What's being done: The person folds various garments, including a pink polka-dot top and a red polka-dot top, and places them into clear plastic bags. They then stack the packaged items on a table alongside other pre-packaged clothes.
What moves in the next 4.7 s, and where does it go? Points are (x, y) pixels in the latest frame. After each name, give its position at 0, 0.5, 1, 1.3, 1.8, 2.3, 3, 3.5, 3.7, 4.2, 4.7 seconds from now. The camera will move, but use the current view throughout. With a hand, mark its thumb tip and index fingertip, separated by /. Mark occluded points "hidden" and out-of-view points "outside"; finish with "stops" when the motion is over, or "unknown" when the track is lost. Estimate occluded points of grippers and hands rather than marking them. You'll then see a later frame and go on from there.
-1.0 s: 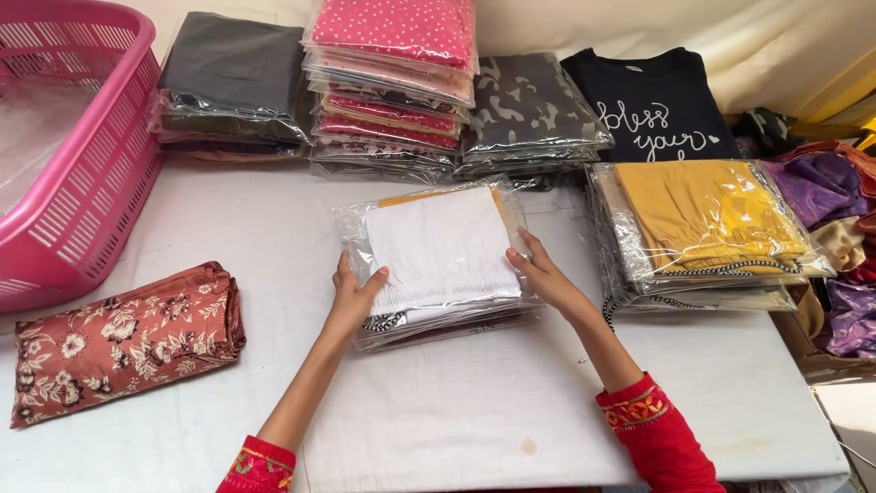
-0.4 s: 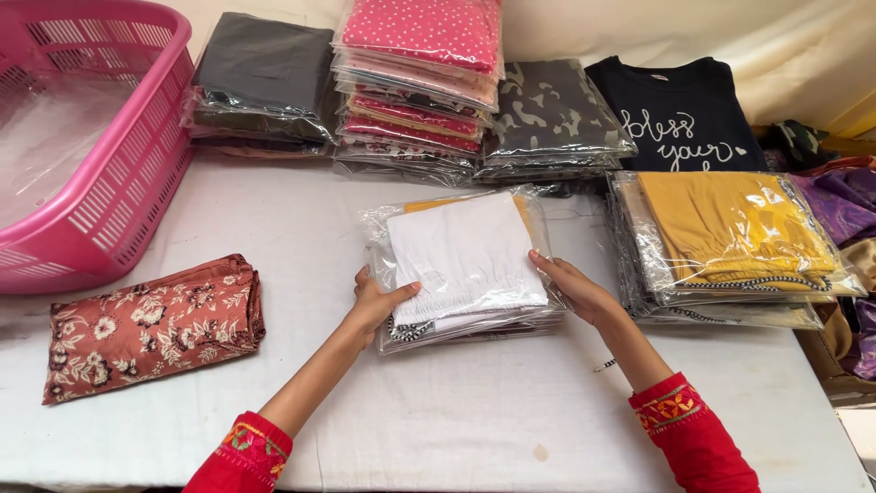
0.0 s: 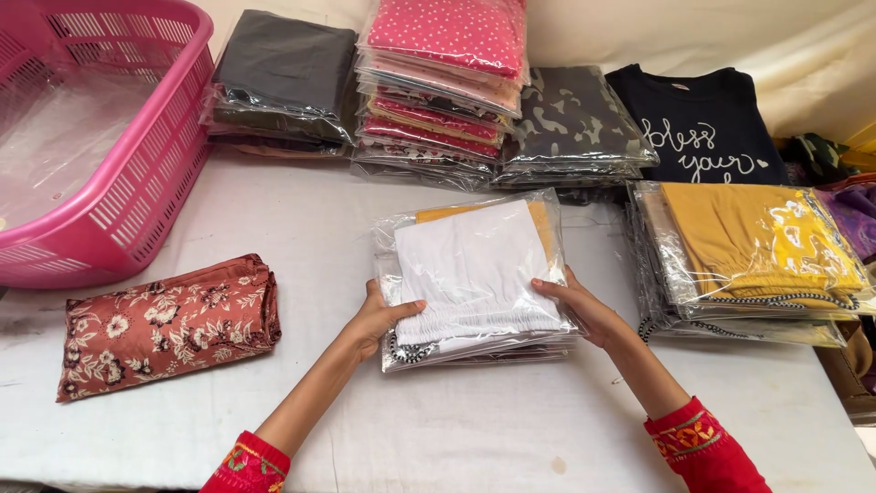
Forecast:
stack of bagged garments, white one on top: (474, 278) (358, 231) (233, 23) (248, 32) (272, 50) (278, 54) (284, 52) stops
left hand: (422, 304)/(386, 279) (306, 265)/(264, 233) (193, 76)/(212, 70) (249, 48)/(231, 59) (278, 76)/(225, 105) (243, 66)/(208, 50) (226, 65)/(154, 38) (425, 213)/(400, 183) (481, 325)/(469, 278) (541, 374)/(543, 329) (524, 342)/(530, 320)
right hand: (536, 283)/(554, 272) (426, 255)/(455, 210) (302, 44)/(342, 12) (294, 41)/(351, 17) (306, 134)/(301, 80) (334, 127)/(311, 80) (326, 150)/(306, 96) (437, 322)/(427, 287) (576, 307)/(572, 281) (700, 325)/(733, 249) (727, 306)/(735, 233)

